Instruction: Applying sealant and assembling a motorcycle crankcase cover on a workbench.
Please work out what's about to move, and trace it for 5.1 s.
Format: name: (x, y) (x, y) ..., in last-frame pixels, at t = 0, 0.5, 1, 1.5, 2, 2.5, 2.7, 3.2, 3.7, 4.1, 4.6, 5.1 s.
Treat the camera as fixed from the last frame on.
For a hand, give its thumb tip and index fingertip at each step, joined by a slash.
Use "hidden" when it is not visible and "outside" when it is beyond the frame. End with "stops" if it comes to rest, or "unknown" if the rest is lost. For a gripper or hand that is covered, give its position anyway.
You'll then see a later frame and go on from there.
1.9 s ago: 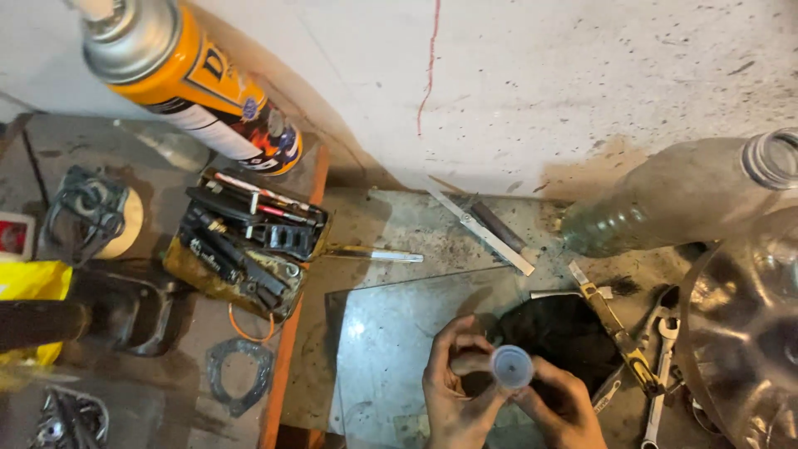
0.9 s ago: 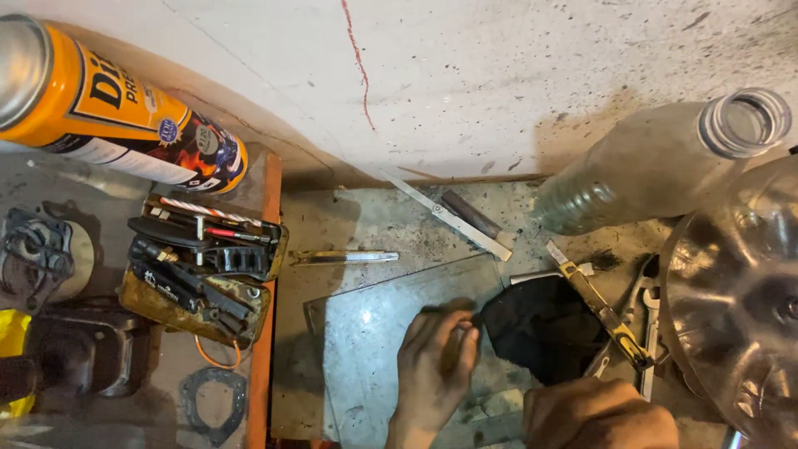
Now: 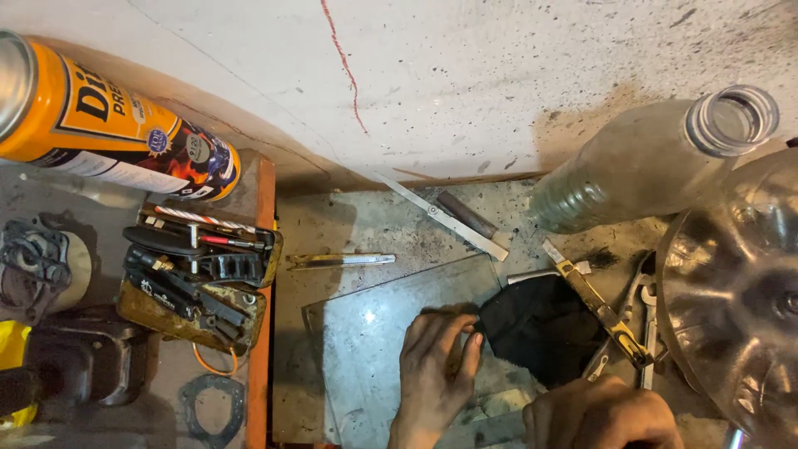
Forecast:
blue plastic bottle cap: hidden hidden hidden hidden hidden (499, 358) (500, 367) hidden hidden hidden hidden outside
left hand: (476, 337)/(470, 316) (476, 333)/(469, 316) (477, 335)/(470, 316) (477, 335)/(471, 318) (477, 337)/(472, 317) (503, 391)/(463, 338) (510, 394)/(462, 346) (469, 355)/(446, 314) (489, 358)/(467, 318) stops
right hand: (654, 446)/outside outside outside outside outside (518, 348)/(511, 338) (512, 354)/(499, 337) (587, 443)/(561, 424) outside outside/(591, 437) outside/(561, 441) outside/(533, 437)

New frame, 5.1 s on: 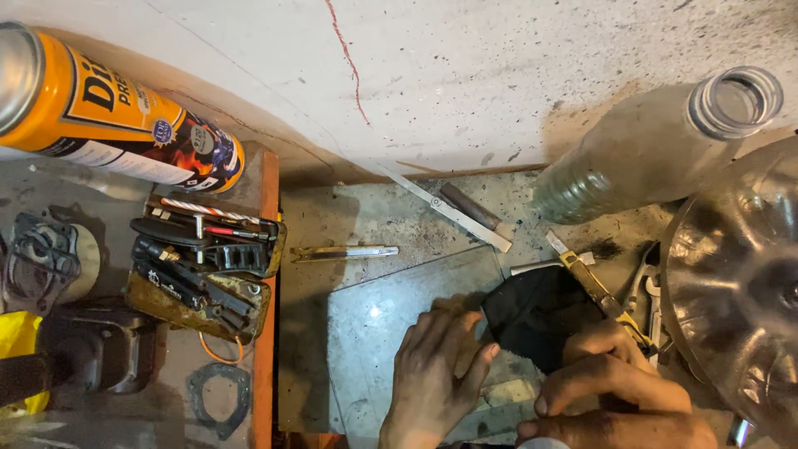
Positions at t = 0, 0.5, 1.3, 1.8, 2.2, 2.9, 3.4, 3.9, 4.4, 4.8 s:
blue plastic bottle cap: (544, 444) (502, 388) (491, 358) (484, 367) (494, 388) (522, 443) (483, 351) (478, 355) (456, 350) (475, 358)
thin green tube: hidden hidden hidden hidden hidden hidden (517, 360) (514, 360) (490, 345) (496, 351)
left hand: (493, 348)/(474, 315) (482, 391)/(458, 351) (491, 384)/(473, 349) (490, 396)/(450, 345) (456, 423)/(451, 393) (448, 407)/(438, 397) (476, 372)/(475, 336) (480, 382)/(480, 346) (460, 373)/(452, 346) (481, 387)/(448, 342)
right hand: outside/(534, 426) (531, 392)/(523, 357) (505, 355)/(495, 328) (511, 370)/(509, 347) outside/(526, 431) (523, 427)/(520, 404) (512, 373)/(516, 346) (501, 372)/(502, 342) (539, 347)/(541, 326) (514, 363)/(513, 339)

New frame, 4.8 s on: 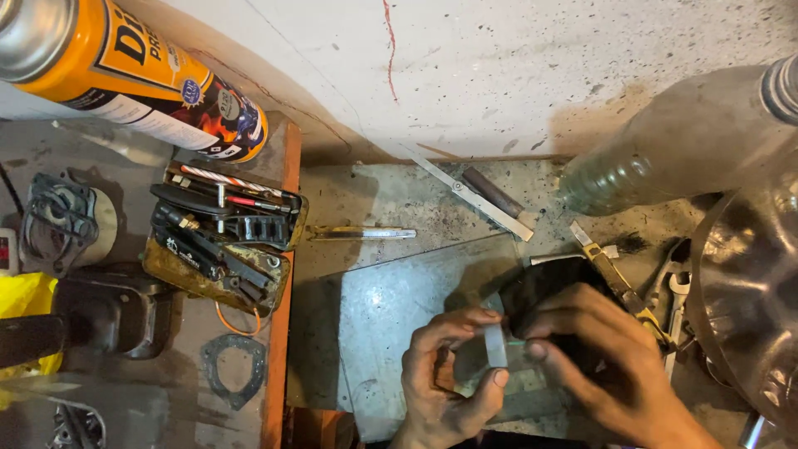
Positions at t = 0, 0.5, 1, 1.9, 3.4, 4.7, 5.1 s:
blue plastic bottle cap: (495, 345) (497, 341) (532, 408) (525, 407) hidden (526, 348) (542, 358)
left hand: (500, 375)/(468, 328) (496, 360)/(487, 316) (514, 416)/(502, 390) (500, 419)/(478, 391) (482, 350)/(483, 343) (534, 365)/(522, 353) (484, 364)/(472, 363)
right hand: (536, 353)/(536, 328) (523, 359)/(527, 324) (588, 327)/(593, 310) (542, 394)/(540, 368) (628, 448)/(600, 437) (535, 339)/(524, 325) (547, 340)/(534, 330)

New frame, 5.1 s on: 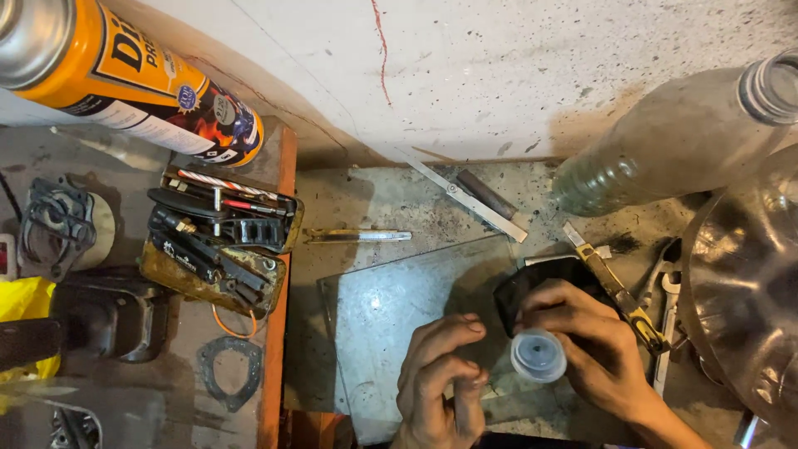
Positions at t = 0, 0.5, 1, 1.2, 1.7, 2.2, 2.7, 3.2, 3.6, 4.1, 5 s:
blue plastic bottle cap: (537, 355) (534, 355) (508, 350) (510, 347) (520, 354) (519, 348) (517, 342) (516, 336) (531, 350) (592, 345) outside
left hand: (479, 361)/(466, 360) (536, 383)/(514, 359) (521, 379)/(511, 355) (521, 371)/(507, 354) (530, 382)/(519, 362) (484, 364)/(486, 360) (454, 387)/(454, 399) (526, 361)/(504, 338) (545, 377)/(529, 346) (575, 364)/(585, 350) (710, 207)/(675, 94)
right hand: (542, 337)/(529, 327) (541, 338)/(532, 320) (531, 350)/(531, 335) (535, 349)/(533, 333) (540, 345)/(533, 328) outside outside (537, 352)/(536, 336) (549, 367)/(550, 330) (596, 381)/(612, 342) outside

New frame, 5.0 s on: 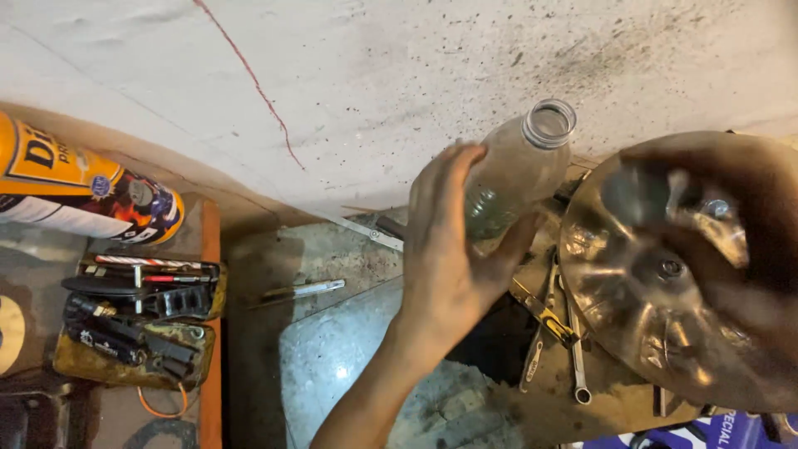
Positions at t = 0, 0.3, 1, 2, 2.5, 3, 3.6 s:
blue plastic bottle cap: (638, 196) (554, 125) (555, 128) (541, 131) stops
thin green tube: hidden (572, 99) (565, 116) (565, 98) stops
large clear plastic basin: (673, 267) (673, 267) (673, 267) (673, 267) (579, 301) (494, 331) (412, 360)
left hand: (537, 222)/(478, 146) (551, 168)/(522, 109) (549, 181)/(548, 139) (536, 188)/(510, 113) (369, 184)/(382, 185) (292, 377)/(300, 350) (344, 445)/(324, 418)
right hand: (635, 221)/(632, 153) (581, 139)/(580, 45) (579, 159)/(564, 72) (615, 175)/(632, 136) unknown

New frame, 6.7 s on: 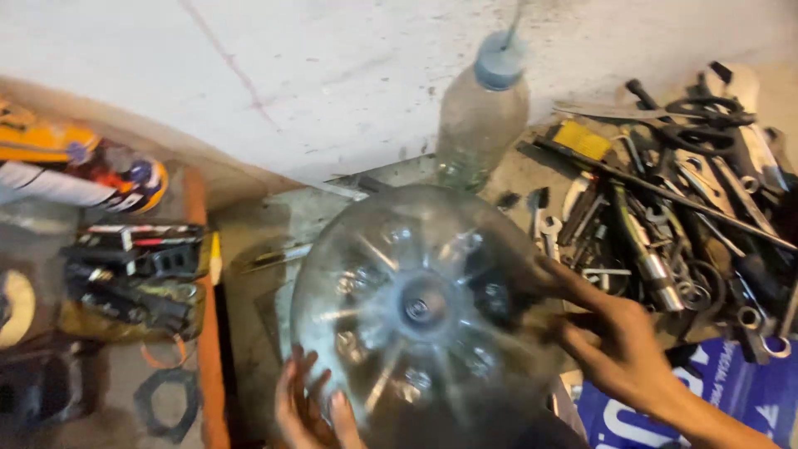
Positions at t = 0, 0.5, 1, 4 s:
large clear plastic basin: (426, 312) (501, 282) (615, 237) (638, 186)
rectangular glass sheet: (380, 324) (380, 324) (380, 324) outside
left hand: (338, 389)/(293, 367) (370, 377)/(352, 357) (321, 432)/(286, 437) (529, 378)/(526, 370)

